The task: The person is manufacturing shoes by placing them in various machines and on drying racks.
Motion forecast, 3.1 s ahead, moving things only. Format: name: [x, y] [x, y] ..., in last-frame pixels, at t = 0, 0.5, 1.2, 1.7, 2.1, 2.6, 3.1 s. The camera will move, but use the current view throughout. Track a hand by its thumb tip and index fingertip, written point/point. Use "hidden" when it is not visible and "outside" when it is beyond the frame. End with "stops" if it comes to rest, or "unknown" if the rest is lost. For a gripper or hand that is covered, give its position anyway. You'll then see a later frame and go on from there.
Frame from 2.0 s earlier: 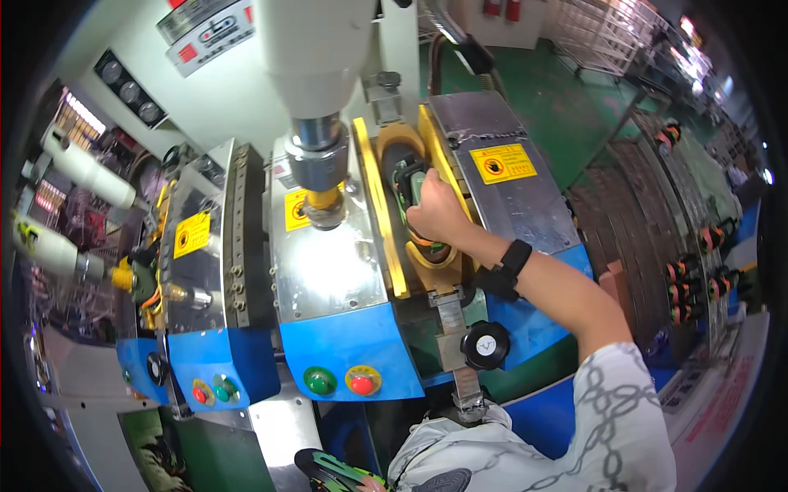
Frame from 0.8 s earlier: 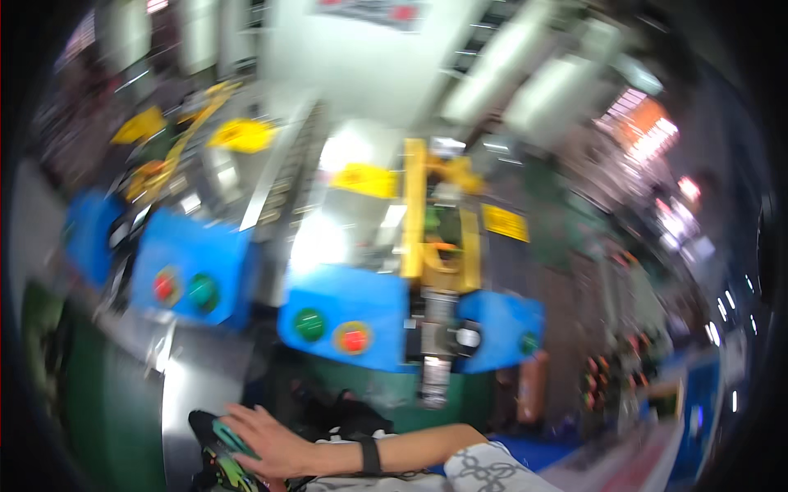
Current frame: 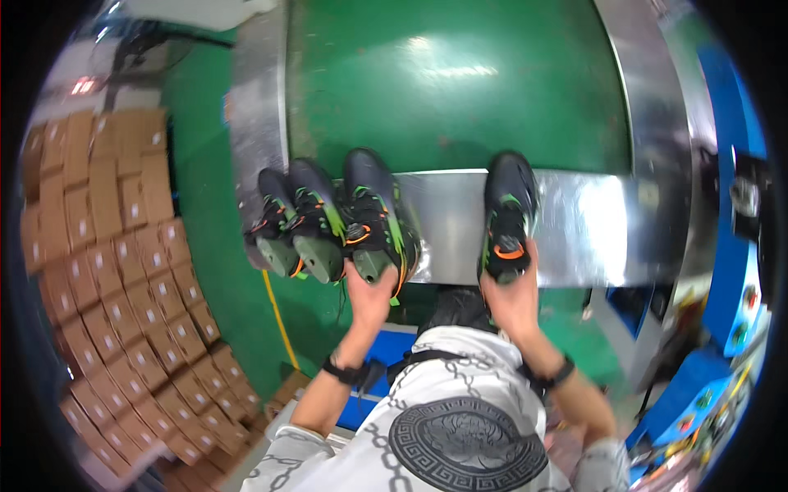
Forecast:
black, green and orange sneaker: [508, 219] [563, 315] [310, 483] outside hidden hidden hidden
black, green and orange sneaker: [376, 224] [428, 221] outside outside hidden hidden hidden
left hand: [386, 274]/[355, 254] [374, 250]/[402, 198] outside outside [500, 268]/[534, 258] [323, 89]/[308, 77] [336, 83]/[317, 72]
right hand: [490, 286]/[531, 248] [511, 367]/[569, 313] [299, 479]/[303, 486] outside [490, 453]/[512, 447] [469, 2]/outside [444, 10]/outside

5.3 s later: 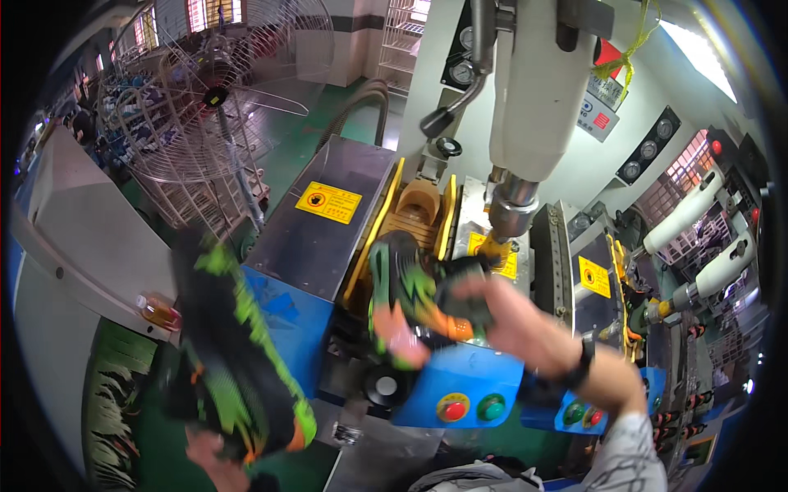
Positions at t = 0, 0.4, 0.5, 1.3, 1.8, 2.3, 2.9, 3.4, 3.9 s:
black, green and orange sneaker: [234, 363] [290, 483] [320, 478] [335, 478] outside outside outside stops
black, green and orange sneaker: [421, 295] [405, 243] [419, 239] [432, 244] stops
black, green and orange sneaker: hidden hidden hidden hidden hidden [138, 457] [138, 457] [154, 475] outside
left hand: [241, 435]/[218, 418] outside outside outside outside outside outside outside outside
right hand: [458, 289]/[442, 290] [404, 233]/[422, 227] [416, 229]/[430, 223] [452, 430]/[474, 381] outside unknown

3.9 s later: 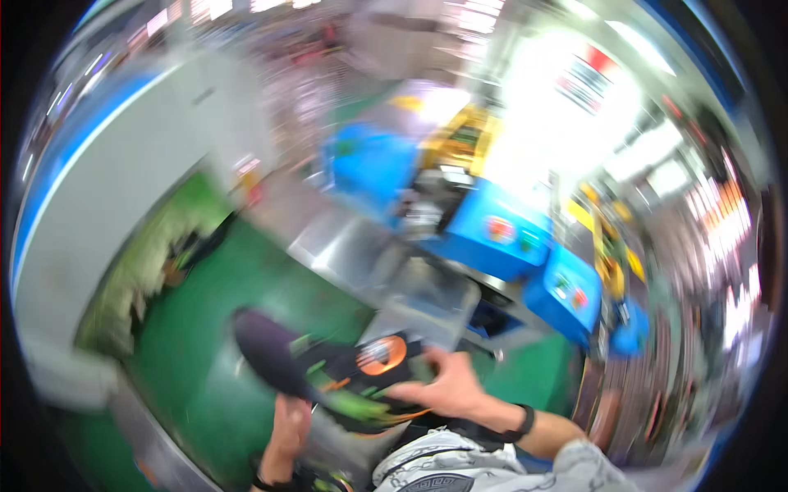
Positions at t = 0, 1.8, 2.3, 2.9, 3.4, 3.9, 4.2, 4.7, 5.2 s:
black, green and orange sneaker: hidden [599, 339] [499, 380] [491, 358] [481, 386] [396, 409] [387, 398] [388, 405] [550, 466]
black, green and orange sneaker: [318, 477] [318, 477] [318, 477] [318, 477] [318, 477] [318, 477] [325, 467] [315, 482] [371, 415]
black, green and orange sneaker: [339, 373] [650, 275] [626, 265] [649, 260] stops
left hand: [297, 409]/[285, 367] [594, 381]/[573, 339] [511, 408]/[499, 400] [483, 391]/[473, 375] [474, 416]/[454, 407] [402, 439]/[367, 446] [366, 478]/outside outside/[319, 490] [398, 481]/[397, 437]
right hand: [391, 387]/[410, 366] [651, 276]/[646, 272] [617, 265]/[621, 262] [575, 279]/[588, 255] [523, 364]/[517, 343] [476, 385]/[460, 359] [411, 428]/[403, 394] [408, 433]/[400, 399] outside/[551, 453]

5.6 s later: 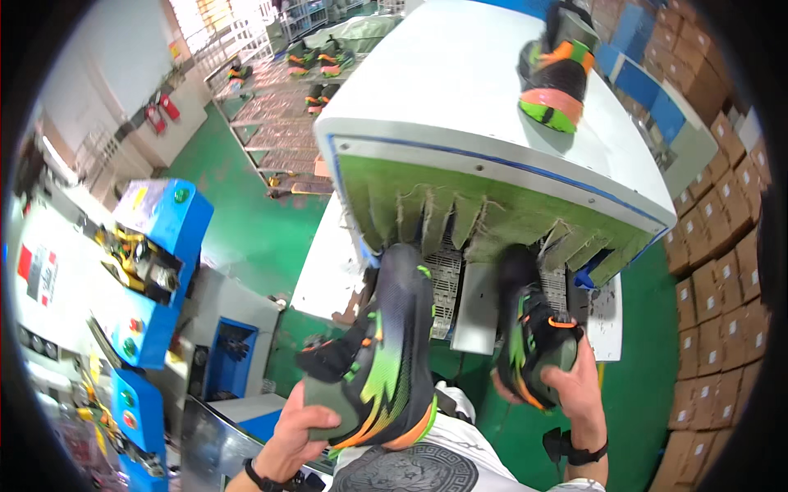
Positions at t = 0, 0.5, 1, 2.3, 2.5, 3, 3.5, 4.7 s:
black, green and orange sneaker: [533, 332] [550, 292] hidden hidden hidden hidden hidden hidden
black, green and orange sneaker: [379, 357] [412, 271] hidden hidden hidden hidden hidden hidden
black, green and orange sneaker: [106, 422] [106, 422] [106, 422] [106, 422] [106, 422] [106, 422] [113, 419] [234, 478]
black, green and orange sneaker: outside outside outside outside outside [156, 443] [123, 414] [111, 416]
left hand: [335, 419]/[337, 367] [421, 291]/[407, 244] [291, 456]/[273, 441] outside outside [177, 466]/[179, 465] [119, 416]/[116, 411] [260, 482]/outside
right hand: [547, 367]/[557, 318] [560, 296]/[583, 269] [250, 441]/[237, 436] outside outside [169, 427]/[167, 420] [140, 412]/[140, 399] [111, 410]/[112, 404]

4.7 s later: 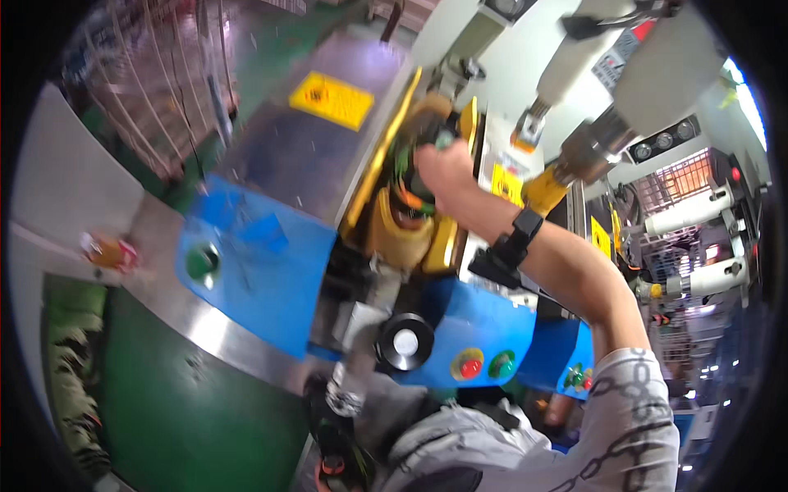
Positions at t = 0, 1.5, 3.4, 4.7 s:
black, green and orange sneaker: [337, 437] [349, 432] outside outside
black, green and orange sneaker: [421, 166] [458, 170] stops
black, green and orange sneaker: hidden hidden [102, 401] [581, 426]
left hand: [359, 484]/[320, 465] [363, 454]/[304, 431] [203, 479]/[187, 476] [567, 444]/[555, 412]
right hand: [419, 150]/[426, 151] [480, 392]/[509, 347] [95, 386]/[86, 387] [586, 438]/[576, 417]

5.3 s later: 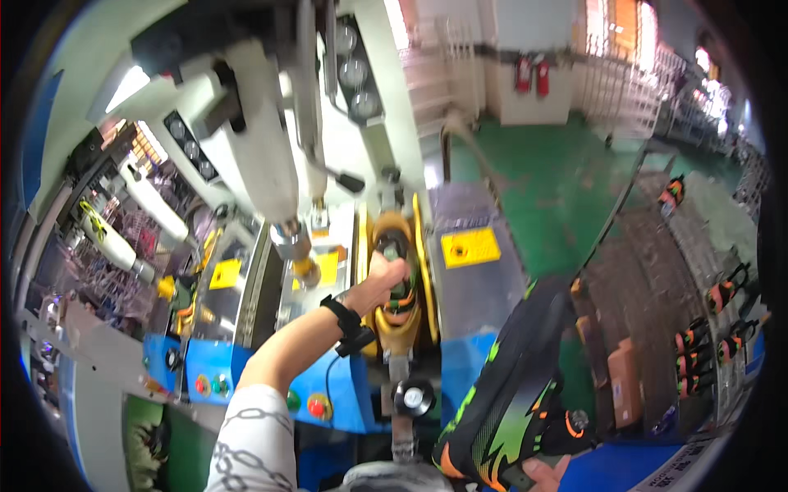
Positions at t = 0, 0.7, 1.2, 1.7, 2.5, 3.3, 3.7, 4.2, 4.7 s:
black, green and orange sneaker: [395, 273] [263, 469] [288, 488] [280, 469] outside outside hidden hidden hidden
black, green and orange sneaker: [517, 400] [406, 264] [386, 280] [363, 289] hidden hidden hidden hidden hidden
left hand: [405, 266]/[401, 254] outside/[265, 472] outside [268, 486]/[275, 473] outside outside outside unknown
right hand: [528, 475]/[538, 449] [411, 246]/[412, 239] [387, 273]/[405, 255] [259, 397]/[264, 360] [299, 484]/[288, 473] outside unknown

